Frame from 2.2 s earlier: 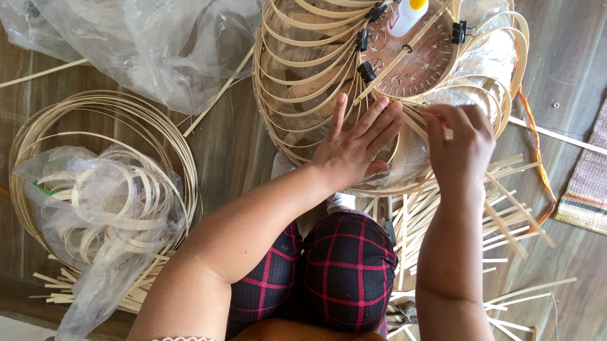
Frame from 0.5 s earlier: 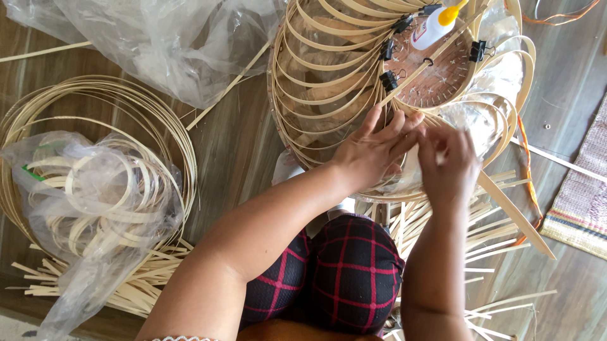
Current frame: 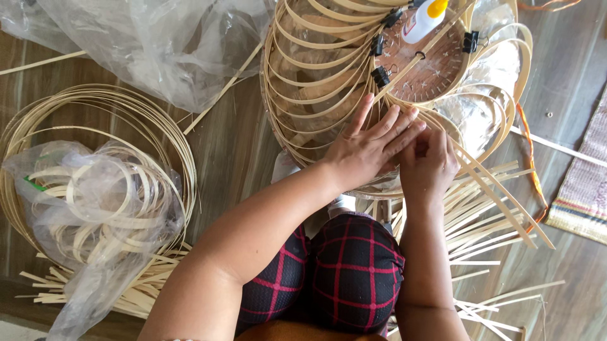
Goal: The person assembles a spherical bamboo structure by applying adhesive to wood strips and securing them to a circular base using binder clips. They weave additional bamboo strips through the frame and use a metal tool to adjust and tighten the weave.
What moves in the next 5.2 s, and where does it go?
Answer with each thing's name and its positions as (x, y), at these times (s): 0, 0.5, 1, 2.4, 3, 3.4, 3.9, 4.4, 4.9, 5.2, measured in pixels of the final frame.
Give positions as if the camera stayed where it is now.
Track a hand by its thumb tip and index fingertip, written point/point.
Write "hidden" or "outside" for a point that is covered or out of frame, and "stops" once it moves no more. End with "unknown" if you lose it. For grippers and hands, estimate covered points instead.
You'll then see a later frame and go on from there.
white glue bottle with yellow cap: (424, 20) (424, 20) (424, 20) (424, 20) (510, 70) (439, 134) (429, 132) (433, 133) (441, 132) (451, 137)
bunch of thin bamboo strips: (474, 170) (493, 182) (500, 182) (493, 179) (460, 147) (494, 188) (491, 184) (493, 186) (498, 186) (501, 191)
right hand: (414, 132)/(421, 142) (438, 124)/(440, 127) (437, 112)/(441, 112) (427, 67)/(457, 33) (474, 80)/(515, 55) (423, 142)/(452, 126) (412, 131)/(440, 127) (419, 133)/(446, 126) (424, 132)/(452, 129) (435, 134)/(461, 132)

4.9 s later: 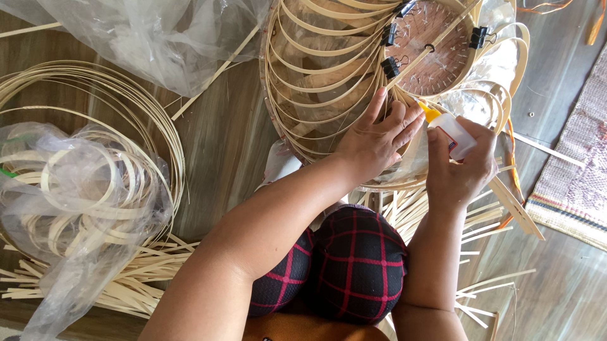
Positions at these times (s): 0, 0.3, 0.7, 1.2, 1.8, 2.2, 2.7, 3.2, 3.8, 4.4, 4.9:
white glue bottle with yellow cap: (450, 133) (458, 137) (458, 137) (482, 136) (458, 12) (438, 20) stops
black binder clip: (479, 37) (479, 37) (479, 37) (479, 37) (475, 37) (473, 38) (471, 38) (408, 97) (404, 94) (409, 94) (409, 94)
bunch of thin bamboo strips: (498, 188) (500, 192) (501, 192) (454, 141) (486, 170) (491, 175) (501, 184) (439, 128) (450, 138) (523, 200) (505, 182)
right hand: (432, 131)/(459, 129) (441, 134)/(467, 133) (442, 135)/(467, 133) (473, 133)/(488, 126) (434, 23)/(469, 5) (434, 47)/(488, 11) (480, 41)/(485, 48) (425, 91)/(430, 82) (420, 91)/(422, 76) (431, 108)/(445, 80) (440, 119)/(450, 102)

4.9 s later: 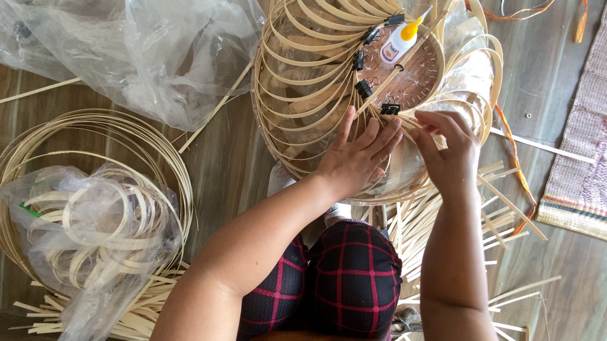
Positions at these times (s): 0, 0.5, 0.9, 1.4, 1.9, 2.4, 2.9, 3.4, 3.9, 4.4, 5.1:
round bamboo strip frame: (377, 87) (377, 87) (377, 87) (377, 87) (377, 87) (377, 87) (387, 146) stops
bunch of thin bamboo strips: (482, 185) (472, 182) (472, 181) (470, 177) (445, 201) (442, 151) (433, 160) (425, 164) (424, 158) (418, 153) (420, 151)
left hand: (382, 172)/(401, 132) (380, 171)/(386, 126) (383, 169)/(386, 127) (378, 176)/(387, 140) (350, 180)/(367, 146) (314, 177)/(318, 160) (316, 187)/(330, 179) (309, 182)/(330, 175) (312, 180)/(328, 175) (313, 182)/(324, 179) (311, 179)/(328, 175)
right hand: (414, 131)/(420, 115) (406, 144)/(411, 134) (408, 132)/(411, 122) (453, 182)/(467, 175) (467, 340)/(454, 293) (374, 203)/(373, 203) (361, 187)/(364, 194) (354, 197)/(352, 194) (355, 192)/(353, 194) stops

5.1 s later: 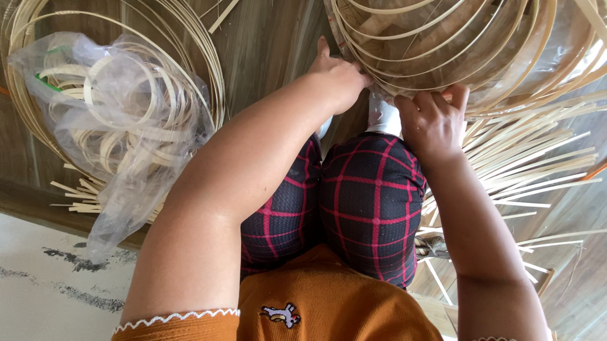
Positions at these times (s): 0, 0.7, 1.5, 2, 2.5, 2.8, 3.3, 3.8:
round bamboo strip frame: (465, 47) (473, 36) (470, 40) (459, 39) (472, 20) (464, 24) (466, 26) outside
bunch of thin bamboo strips: (522, 43) (514, 32) (512, 40) (527, 55) (582, 40) (589, 52) outside outside
left hand: (349, 85)/(371, 83) (347, 88)/(342, 85) (360, 88)/(368, 88) (369, 88)/(368, 83) (367, 86)/(367, 77) (367, 89)/(364, 81) (373, 97)/(365, 74) (374, 98)/(368, 72)
right hand: (405, 101)/(400, 106) (393, 109)/(393, 109) (390, 112)/(387, 98) (432, 126)/(428, 115) (562, 144)/(566, 133) (484, 157)/(509, 138) (465, 118)/(472, 121) (480, 163)/(477, 152)

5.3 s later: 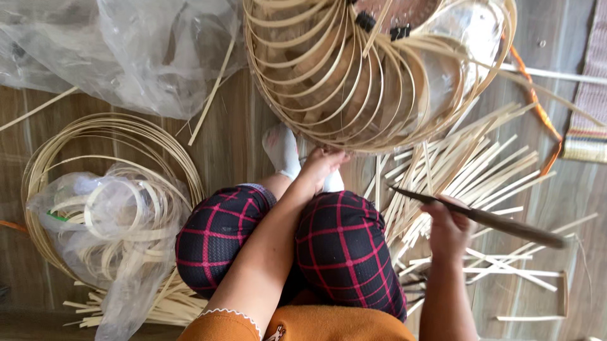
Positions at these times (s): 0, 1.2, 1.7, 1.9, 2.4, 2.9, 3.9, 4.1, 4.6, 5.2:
round bamboo strip frame: (377, 59) (376, 72) (379, 75) (398, 50) (398, 50) (398, 50) (398, 50) (393, 28) (379, 33) (354, 42)
metal knife tool: (479, 218) (415, 175) (394, 171) (387, 170) (373, 172) (363, 147) (458, 172) (474, 184) (420, 178) (420, 178)
bunch of thin bamboo strips: (484, 68) (484, 68) (484, 68) (484, 68) (484, 68) (498, 68) hidden hidden hidden hidden
left hand: (342, 151)/(343, 144) (339, 152)/(338, 142) (349, 166)/(350, 162) (357, 172)/(358, 144) (398, 176)/(408, 170) (395, 139)/(396, 134) (393, 168)/(408, 124) (338, 144)/(355, 104) (331, 156)/(361, 124) (281, 130)/(296, 105)
right hand: (433, 203)/(436, 198) (375, 162)/(378, 157) (365, 159)/(367, 154) (362, 162)/(365, 155) (534, 116)/(560, 106) (389, 150)/(392, 148) (463, 162)/(462, 160) (457, 178)/(453, 178) (455, 137)/(439, 136) (393, 163)/(376, 158)

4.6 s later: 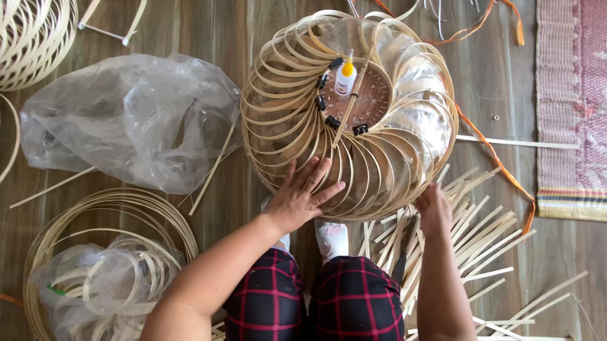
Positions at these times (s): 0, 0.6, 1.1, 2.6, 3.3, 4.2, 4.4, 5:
round bamboo strip frame: (349, 114) (331, 121) (331, 128) (330, 118) stops
pair of thin bamboo strips: hidden hidden hidden (513, 199) (477, 202) (395, 202) (400, 177) (407, 160)
left hand: (323, 212)/(343, 185) (277, 193)/(288, 172) (290, 184)/(286, 158) (258, 173)/(243, 152) (342, 198)/(339, 174) (344, 190)/(343, 176) (346, 187)/(347, 166) (356, 199)/(353, 159)
right hand: (436, 186)/(423, 186) (384, 214)/(369, 210) (373, 219)/(364, 210) (517, 185)/(523, 180) (427, 195)/(425, 188) (388, 204)/(385, 194) (399, 183)/(399, 177) (381, 154)/(375, 144)

